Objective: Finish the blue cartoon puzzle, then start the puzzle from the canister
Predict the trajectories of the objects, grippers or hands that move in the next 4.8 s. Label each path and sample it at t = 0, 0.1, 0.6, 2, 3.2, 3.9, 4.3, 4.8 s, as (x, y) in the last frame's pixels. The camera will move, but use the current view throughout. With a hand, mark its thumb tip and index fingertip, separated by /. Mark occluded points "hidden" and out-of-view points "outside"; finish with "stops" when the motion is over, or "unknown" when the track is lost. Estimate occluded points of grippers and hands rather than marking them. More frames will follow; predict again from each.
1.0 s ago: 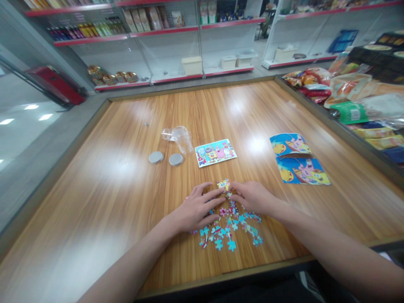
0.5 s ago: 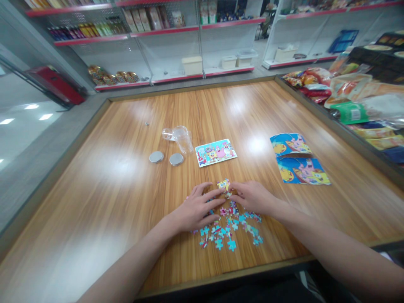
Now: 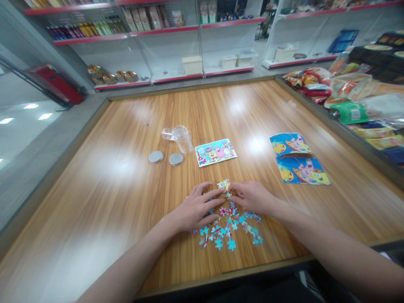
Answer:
left hand: (218, 218)/(226, 202) (218, 218)/(226, 202) (218, 217)/(226, 201) (210, 204)/(215, 190) (202, 197)/(210, 195) (201, 199)/(192, 200) (210, 205)/(205, 203) (210, 202)/(204, 202)
right hand: (232, 196)/(230, 192) (232, 197)/(230, 191) (239, 197)/(228, 194) (228, 191)/(224, 185) (229, 183)/(221, 183) (229, 180)/(223, 182) (228, 180)/(223, 182) (232, 180)/(227, 185)

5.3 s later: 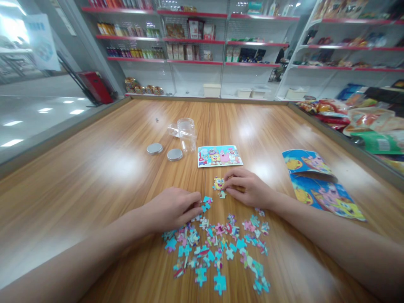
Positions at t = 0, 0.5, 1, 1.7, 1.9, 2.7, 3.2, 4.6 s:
pink patterned puzzle piece: hidden hidden (220, 228) (222, 224) (231, 191) (232, 221) (224, 219) (230, 208)
left hand: (202, 210)/(195, 210) (203, 210)/(195, 210) (202, 209)/(195, 209) (202, 210)/(194, 210) (202, 211)/(194, 210) (200, 211)/(193, 211) (201, 211)/(194, 210) (194, 201)/(183, 202)
right hand: (229, 190)/(222, 190) (224, 241)/(216, 234) (221, 233)/(219, 230) (227, 222)/(222, 224) (237, 189)/(235, 192) (235, 232)/(223, 222) (228, 218)/(221, 219) (231, 205)/(228, 210)

